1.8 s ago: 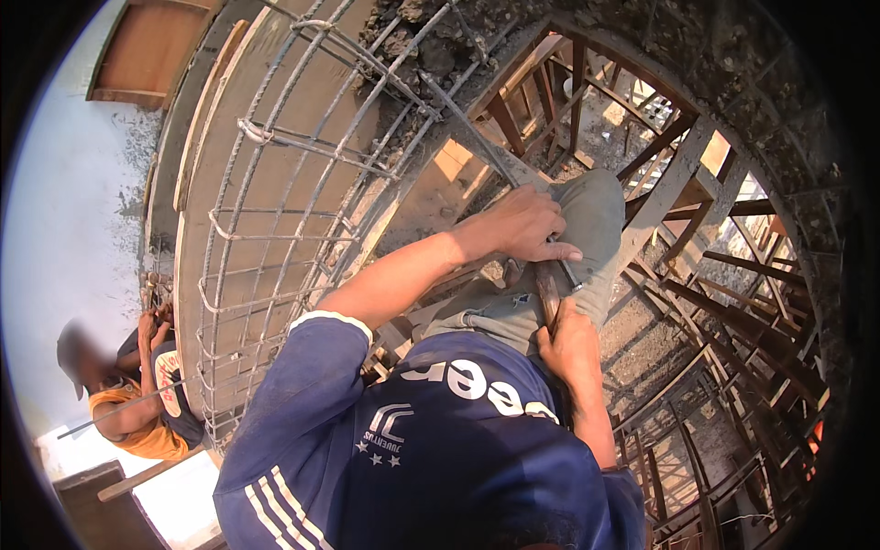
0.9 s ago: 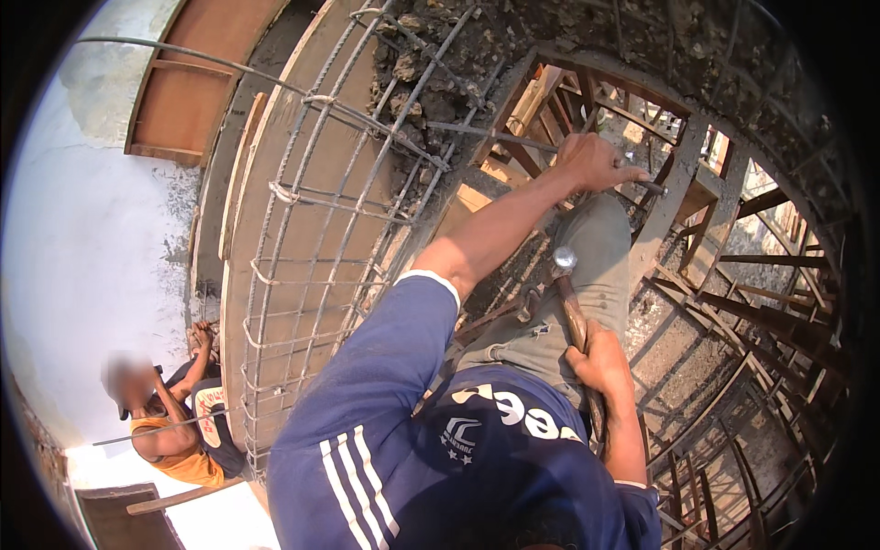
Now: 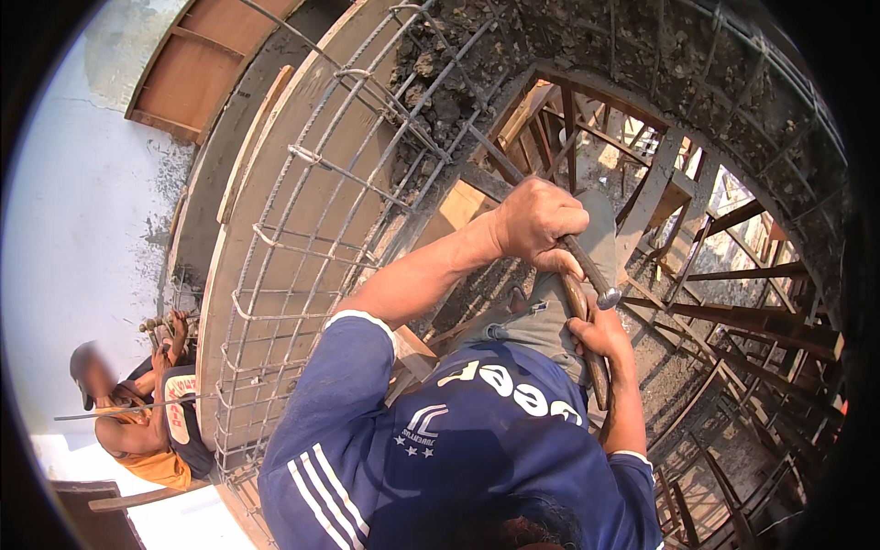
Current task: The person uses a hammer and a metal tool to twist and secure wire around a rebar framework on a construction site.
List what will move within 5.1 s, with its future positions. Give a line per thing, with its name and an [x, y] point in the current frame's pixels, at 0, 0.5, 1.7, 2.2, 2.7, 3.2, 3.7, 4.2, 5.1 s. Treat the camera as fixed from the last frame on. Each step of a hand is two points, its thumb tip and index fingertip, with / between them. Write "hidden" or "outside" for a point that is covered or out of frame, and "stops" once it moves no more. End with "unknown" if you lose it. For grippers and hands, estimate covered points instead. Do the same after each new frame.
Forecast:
wooden-handled sledge hammer: [583, 316] [602, 308] [751, 384] [659, 294] [745, 367] [772, 443] [732, 348] [652, 292] [780, 406]
long steel chisel rod: [550, 227] [555, 140] [563, 152] [564, 153] [567, 146] [567, 148] [570, 141] stops
left hand: [582, 284]/[551, 224] [625, 186]/[585, 152] [620, 195]/[613, 181] [617, 198]/[614, 187] [625, 189]/[621, 179] [619, 182]/[620, 181] [620, 173]/[620, 174] [619, 170]/[618, 167] [617, 165]/[618, 162]
right hand: [570, 322]/[572, 315] [587, 333]/[590, 321] [754, 372]/[753, 368] [649, 289]/[653, 288] [761, 347]/[754, 354] [791, 434]/[783, 440] [729, 336]/[728, 336] [638, 281]/[640, 283] [782, 390]/[781, 391]

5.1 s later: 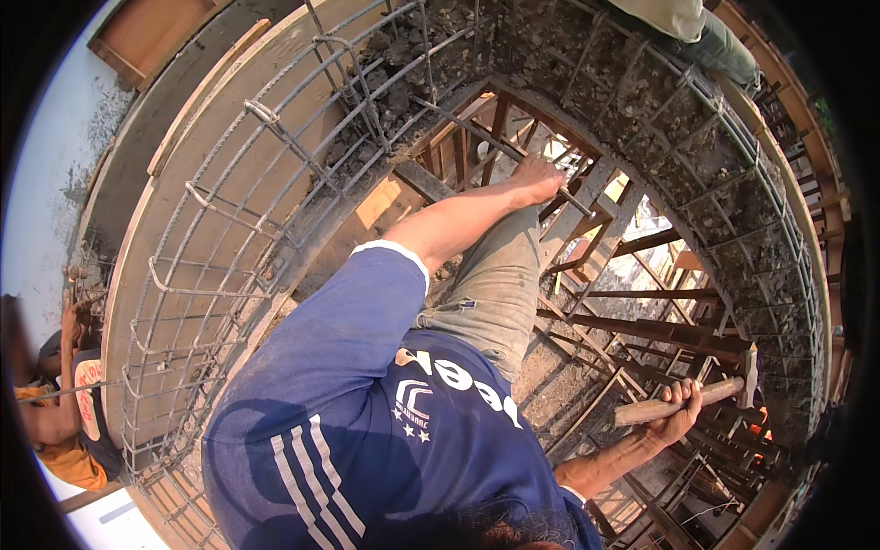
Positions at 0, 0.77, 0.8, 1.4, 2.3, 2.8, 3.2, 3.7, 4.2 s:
wooden-handled sledge hammer: [696, 397] [715, 450] [716, 458] [716, 437] [701, 425] [709, 443] [559, 299] [700, 428] [695, 414]
left hand: [553, 182]/[553, 179] [559, 186]/[556, 190] [558, 186]/[554, 189] [550, 182]/[550, 181] [548, 181]/[551, 182] [543, 184]/[543, 176] [537, 176]/[539, 169] [543, 187]/[542, 175] [536, 186]/[534, 173]
right hand: [697, 385]/[696, 386] [723, 433]/[718, 436] [733, 446]/[727, 450] [717, 410]/[714, 414] [717, 411]/[712, 412] [712, 421]/[705, 431] [549, 288]/[551, 292] [712, 407]/[709, 410] [700, 399]/[695, 402]

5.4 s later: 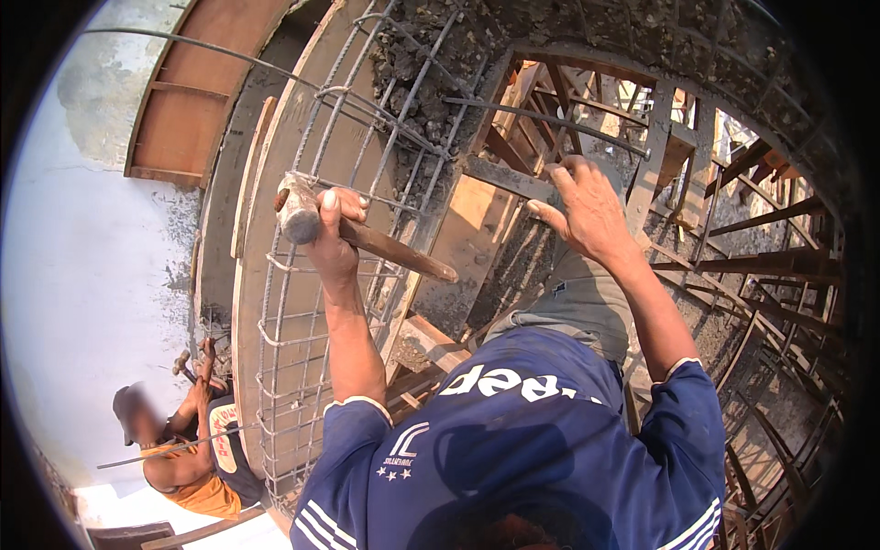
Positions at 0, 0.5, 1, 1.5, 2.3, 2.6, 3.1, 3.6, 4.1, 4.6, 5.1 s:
wooden-handled sledge hammer: [355, 234] [305, 233] [299, 234] [306, 229] [317, 224] stops
long steel chisel rod: [553, 120] [534, 97] [533, 90] [526, 135] [550, 230] [507, 219] [503, 224] [546, 213] [484, 200] [528, 226] [516, 189]
left hand: [337, 199]/[351, 213] [290, 200]/[291, 190] [285, 211]/[288, 203] [298, 201]/[292, 192] [312, 195]/[306, 187] stops
right hand: [538, 206]/[556, 167] [599, 96]/[617, 103] [603, 63]/[596, 54] [590, 164]/[588, 151] [575, 290]/[577, 271] [552, 276]/[549, 267] [541, 277]/[535, 273] [566, 258]/[563, 256] [502, 219]/[509, 232] [556, 267]/[550, 262] [549, 247]/[544, 247]

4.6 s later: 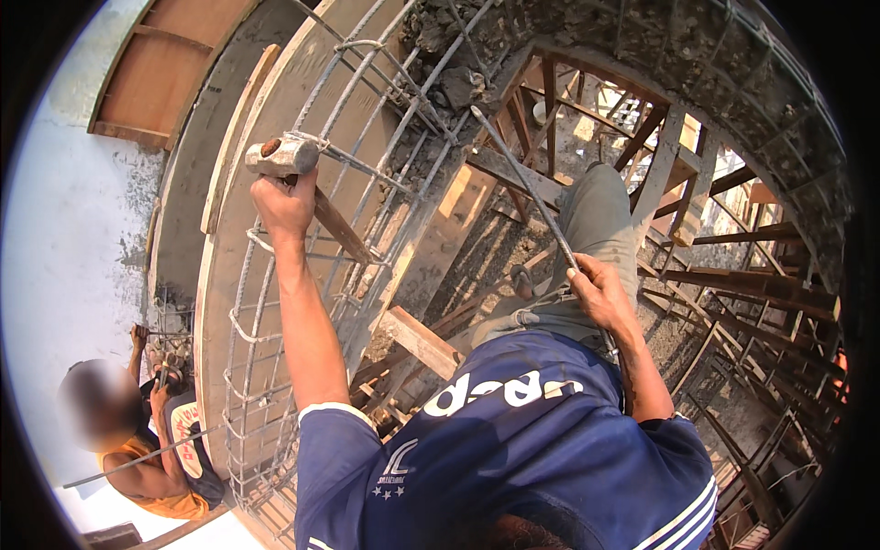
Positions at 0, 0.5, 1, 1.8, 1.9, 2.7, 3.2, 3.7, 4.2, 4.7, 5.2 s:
wooden-handled sledge hammer: [315, 201] [316, 197] [320, 190] [326, 189] [326, 189] [329, 194] [333, 190] stops
long steel chisel rod: [553, 227] [547, 187] [552, 169] [508, 211] [489, 230] [506, 226] [522, 193] [580, 170] [530, 93] [537, 93] [554, 84]
left hand: [312, 159]/[296, 153] [314, 160]/[304, 154] [320, 153]/[307, 147] [333, 153]/[318, 167] [333, 153]/[317, 170] [334, 154]/[315, 173] [340, 151]/[317, 172] stops
right hand: [571, 270]/[562, 264] [566, 249]/[559, 249] [580, 197]/[593, 211] [529, 235]/[524, 245] [505, 254]/[501, 262] [516, 250]/[514, 259] [545, 213]/[551, 228] [648, 219]/[661, 234] [593, 90]/[608, 95] [602, 93]/[628, 104] [624, 89]/[645, 104]

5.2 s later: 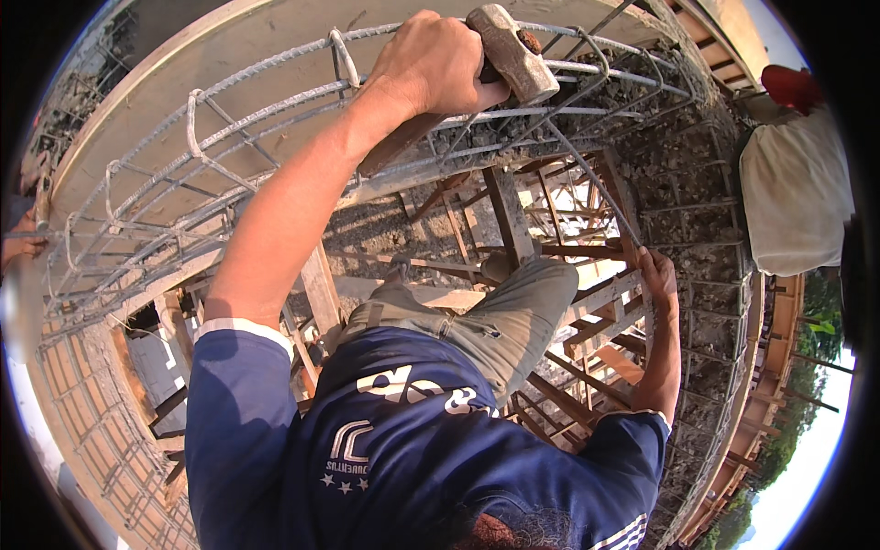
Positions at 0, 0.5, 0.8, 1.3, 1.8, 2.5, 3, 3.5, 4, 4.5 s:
wooden-handled sledge hammer: [448, 102] [447, 103] [450, 100] [440, 92] [443, 90] [434, 94] stops
long steel chisel rod: [605, 195] [610, 169] [563, 227] [536, 247] [555, 217] [577, 208] [567, 195] [573, 202] [507, 255] [525, 274]
left hand: [500, 87]/[450, 74] [502, 86]/[447, 72] [500, 77]/[485, 54] [484, 78]/[448, 65] [485, 82]/[467, 64] [463, 79]/[467, 57] [463, 78]/[467, 57] [469, 80]/[471, 58] [463, 74]/[464, 52] [474, 82]/[447, 63]
right hand: [642, 248]/[640, 265] [652, 211]/[656, 229] [564, 281]/[565, 293] [531, 291]/[526, 273] [556, 284]/[555, 274] [611, 261]/[613, 273] [606, 248]/[605, 260] [606, 248]/[605, 258] [504, 278]/[494, 285] [518, 292]/[506, 286]

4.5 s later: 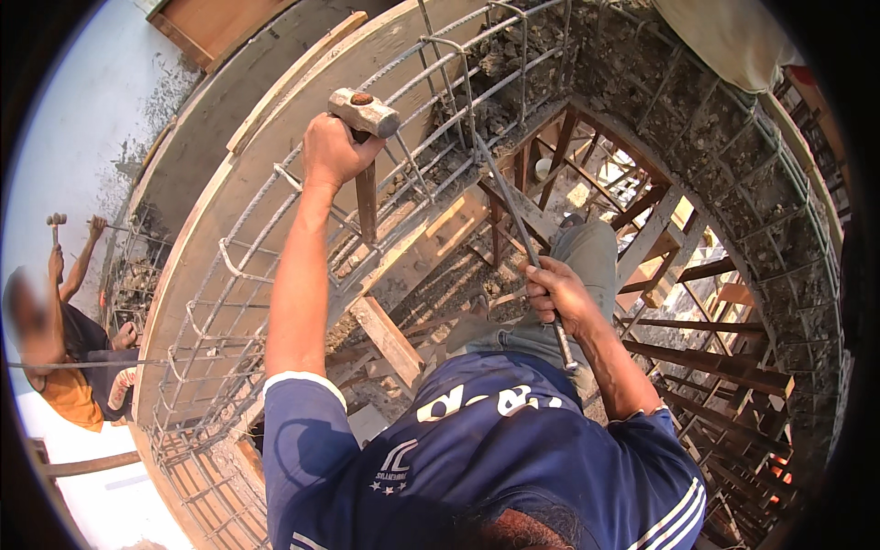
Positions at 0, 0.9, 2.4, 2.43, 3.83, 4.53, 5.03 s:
long steel chisel rod: [529, 247] [565, 196] [556, 220] [560, 221] [554, 196] [550, 213] [562, 230]
right hand: [530, 267]/[522, 268] [576, 207]/[574, 219] [546, 210]/[543, 193] [549, 210]/[547, 193] [540, 185]/[533, 170] [543, 201]/[536, 184] [553, 215]/[551, 199]

